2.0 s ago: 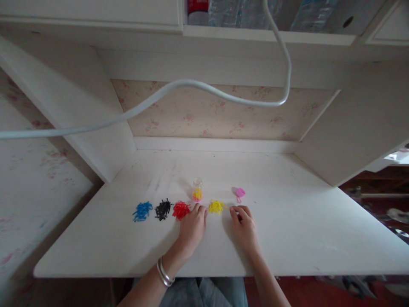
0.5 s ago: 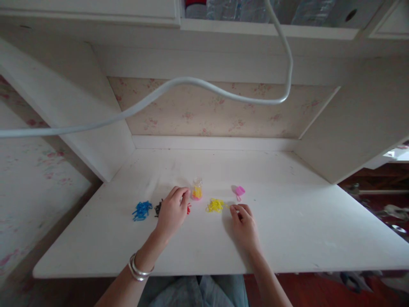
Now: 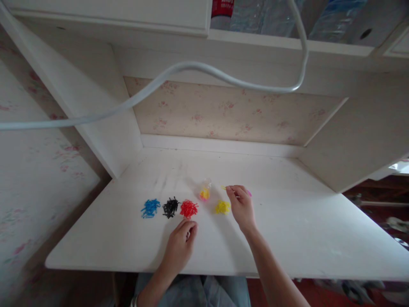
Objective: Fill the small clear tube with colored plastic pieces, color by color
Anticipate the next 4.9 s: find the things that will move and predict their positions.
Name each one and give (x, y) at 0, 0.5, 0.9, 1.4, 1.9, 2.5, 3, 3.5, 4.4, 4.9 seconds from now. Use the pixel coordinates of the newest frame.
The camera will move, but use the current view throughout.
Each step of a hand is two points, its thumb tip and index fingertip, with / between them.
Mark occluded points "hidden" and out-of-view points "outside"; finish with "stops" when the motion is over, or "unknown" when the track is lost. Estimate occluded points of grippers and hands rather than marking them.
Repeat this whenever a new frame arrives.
small yellow plastic piece: (224, 188) (206, 181) hidden hidden hidden hidden hidden hidden hidden hidden
small yellow plastic piece: hidden hidden hidden hidden hidden hidden (211, 206) (211, 206) (209, 190) (207, 179)
left hand: (196, 227)/(200, 229) (195, 227)/(199, 231) (195, 228)/(199, 233) (199, 230)/(203, 233) (212, 217)/(213, 215) (211, 212)/(212, 213) (210, 209)/(210, 211) (209, 209)/(210, 210) (207, 193)/(207, 194) (204, 180)/(203, 179)
right hand: (229, 188)/(225, 190) (210, 177)/(208, 179) (224, 189)/(221, 192) (228, 216)/(226, 214) (233, 214)/(229, 213) (237, 211)/(233, 213) stops

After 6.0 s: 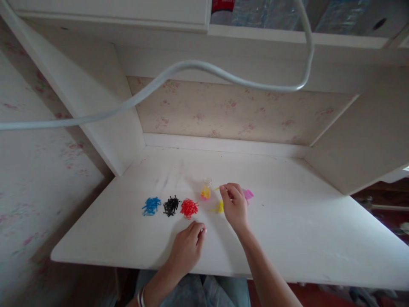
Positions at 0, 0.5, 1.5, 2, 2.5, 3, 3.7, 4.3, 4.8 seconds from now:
small yellow plastic piece: (217, 188) (208, 180) hidden hidden hidden hidden hidden hidden hidden
small yellow plastic piece: (213, 211) (213, 211) (213, 211) (213, 211) (213, 211) (211, 207) (206, 186) (207, 182) hidden
left hand: (202, 231)/(206, 232) (201, 230)/(205, 232) (203, 230)/(206, 232) (203, 230)/(206, 232) (209, 218)/(210, 214) (209, 210)/(210, 212) (204, 188)/(206, 188) (204, 179)/(206, 178) (199, 214)/(201, 213)
right hand: (224, 187)/(220, 189) (213, 176)/(210, 177) (233, 223)/(232, 219) (234, 223)/(231, 222) (237, 221)/(232, 221) (238, 221)/(233, 220) (237, 220)/(233, 220) stops

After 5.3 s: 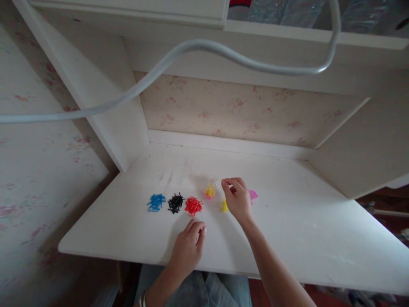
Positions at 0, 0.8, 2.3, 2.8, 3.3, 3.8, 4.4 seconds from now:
left hand: (204, 229)/(207, 230) (203, 231)/(208, 231) (209, 235)/(212, 237) (210, 230)/(213, 233) (225, 215)/(224, 215) (224, 210)/(224, 211) (221, 205)/(221, 207)
right hand: (225, 182)/(222, 184) (219, 180)/(216, 180) (237, 213)/(235, 209) (238, 213)/(235, 212) (242, 211)/(238, 212) stops

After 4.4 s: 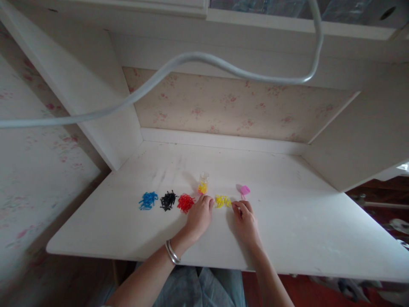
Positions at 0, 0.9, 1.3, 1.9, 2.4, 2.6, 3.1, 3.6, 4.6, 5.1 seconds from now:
small yellow plastic piece: (213, 200) (207, 184) (204, 175) hidden hidden hidden hidden hidden hidden hidden
left hand: (212, 201)/(213, 203) (209, 189)/(210, 191) (201, 172)/(202, 173) (205, 195)/(208, 197) (194, 221)/(197, 222) (196, 223)/(199, 225) (195, 222)/(199, 225) (196, 222)/(199, 226) (194, 222)/(198, 227) (201, 219)/(204, 221)
right hand: (235, 206)/(231, 205) (230, 208)/(227, 206) (232, 207)/(228, 205) (235, 206)/(231, 204) (234, 207)/(233, 205) (235, 207)/(233, 204) (231, 210)/(230, 206) (234, 204)/(232, 202) (215, 173)/(212, 171) (226, 213)/(231, 208)

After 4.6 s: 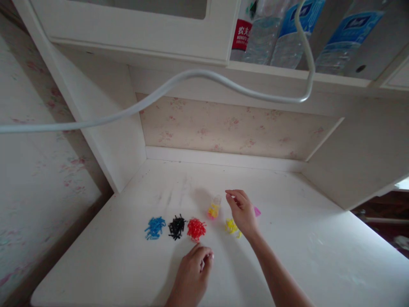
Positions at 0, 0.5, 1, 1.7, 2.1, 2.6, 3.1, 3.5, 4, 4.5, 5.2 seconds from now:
small yellow plastic piece: hidden hidden hidden (222, 216) (218, 195) (221, 196) (222, 198) hidden hidden hidden hidden
small yellow plastic piece: hidden hidden hidden hidden hidden hidden hidden (252, 230) (243, 228) (220, 198) (218, 199)
left hand: (212, 254)/(216, 259) (217, 249)/(220, 252) (231, 231)/(232, 234) (225, 218)/(224, 223) (216, 192)/(215, 193) (218, 194)/(217, 194) (218, 195)/(217, 195) (218, 231)/(218, 229) (208, 252)/(209, 256) (204, 253)/(207, 260) (204, 255)/(208, 259)
right hand: (230, 196)/(225, 193) (242, 240)/(245, 233) (244, 238)/(243, 236) (248, 236)/(242, 237) (251, 234)/(245, 235) (250, 234)/(245, 234) (254, 233)/(248, 233) (256, 233)/(250, 230) (247, 230)/(244, 231) (225, 197)/(221, 198) (223, 196)/(218, 195)

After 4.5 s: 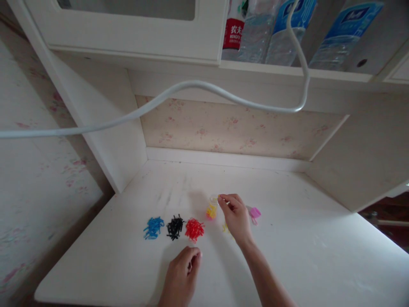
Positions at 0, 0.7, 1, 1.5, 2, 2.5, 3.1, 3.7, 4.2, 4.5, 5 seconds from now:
small yellow plastic piece: hidden hidden hidden hidden (226, 228) (218, 201) (216, 201) hidden hidden hidden hidden
small yellow plastic piece: hidden hidden hidden hidden hidden (238, 235) (240, 235) (239, 235) (228, 206) (217, 197) hidden
left hand: (200, 255)/(202, 261) (200, 256)/(204, 260) (200, 257)/(203, 262) (218, 245)/(220, 246) (224, 231)/(226, 233) (217, 204)/(218, 205) (214, 195)/(213, 195) (212, 245)/(213, 245) (210, 247)/(212, 253) stops
right hand: (221, 198)/(218, 199) (220, 197)/(215, 196) (231, 207)/(227, 207) (236, 241)/(233, 239) (238, 241)/(235, 239) (243, 239)/(238, 238) (246, 237)/(240, 238) (245, 238)/(239, 238) (236, 208)/(230, 209) (223, 198)/(220, 199) (235, 204)/(230, 206)

